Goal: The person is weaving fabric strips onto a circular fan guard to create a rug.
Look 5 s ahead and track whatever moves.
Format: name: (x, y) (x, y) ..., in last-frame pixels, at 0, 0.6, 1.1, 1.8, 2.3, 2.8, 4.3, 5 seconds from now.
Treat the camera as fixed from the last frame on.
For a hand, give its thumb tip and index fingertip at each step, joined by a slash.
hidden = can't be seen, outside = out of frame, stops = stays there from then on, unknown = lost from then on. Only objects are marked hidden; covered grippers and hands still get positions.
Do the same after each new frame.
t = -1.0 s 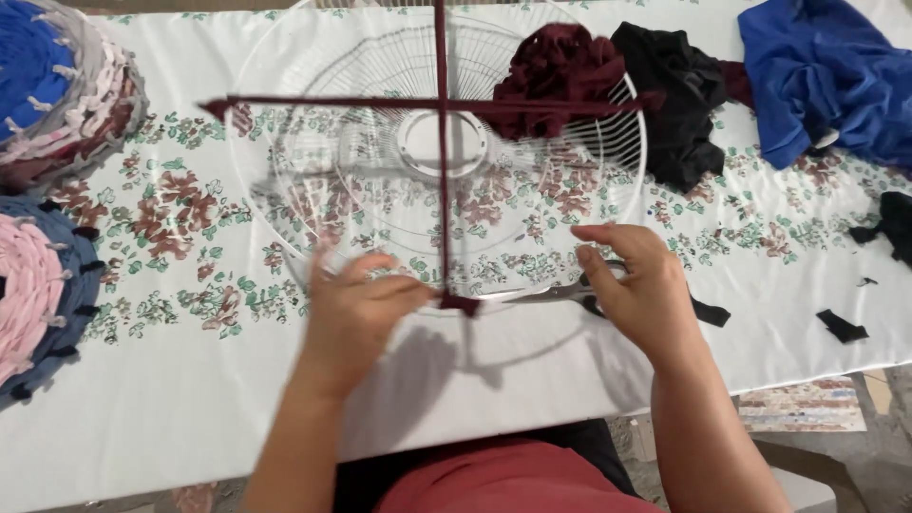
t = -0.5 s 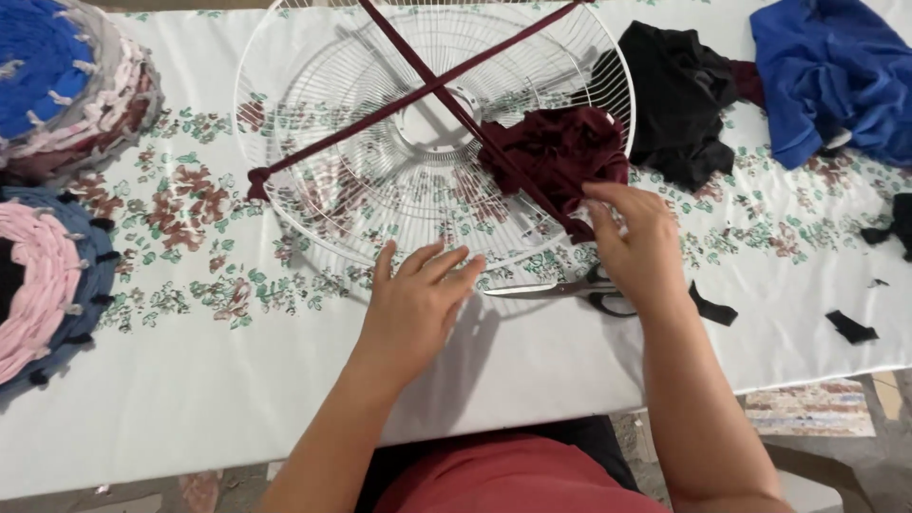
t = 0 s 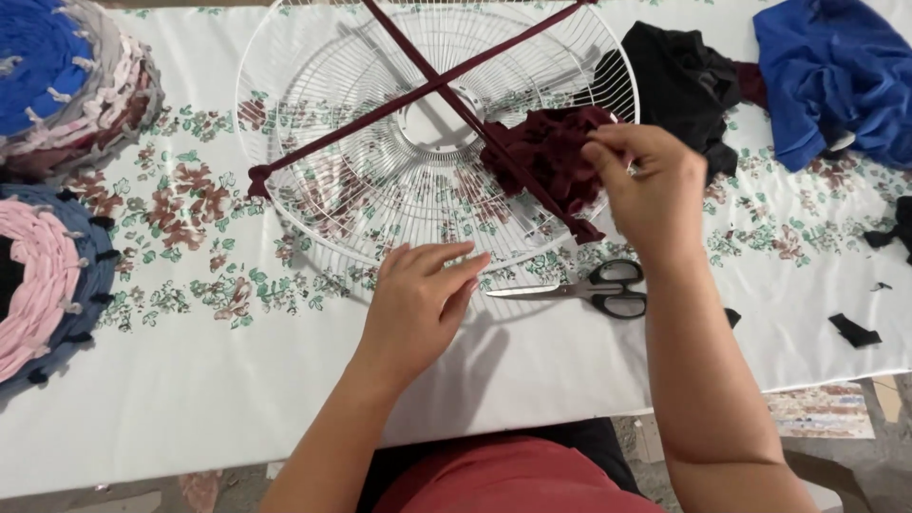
long maroon fabric strip: (581, 154) (554, 217) (507, 223) (468, 291) (487, 264) (502, 285) (489, 273) (481, 311)
left hand: (475, 286)/(490, 261) (439, 269)/(454, 273) (342, 252)/(353, 262) (416, 262)/(438, 275) (383, 265)/(401, 281) (399, 326)/(396, 342) (454, 280)/(466, 289) (452, 323)/(471, 342)
right hand: (586, 149)/(594, 140) (724, 169)/(734, 151) (674, 190)/(689, 180) (500, 360)/(481, 366) (593, 241)/(590, 282) (694, 235)/(698, 244) (453, 296)/(457, 299) (476, 181)/(454, 145)

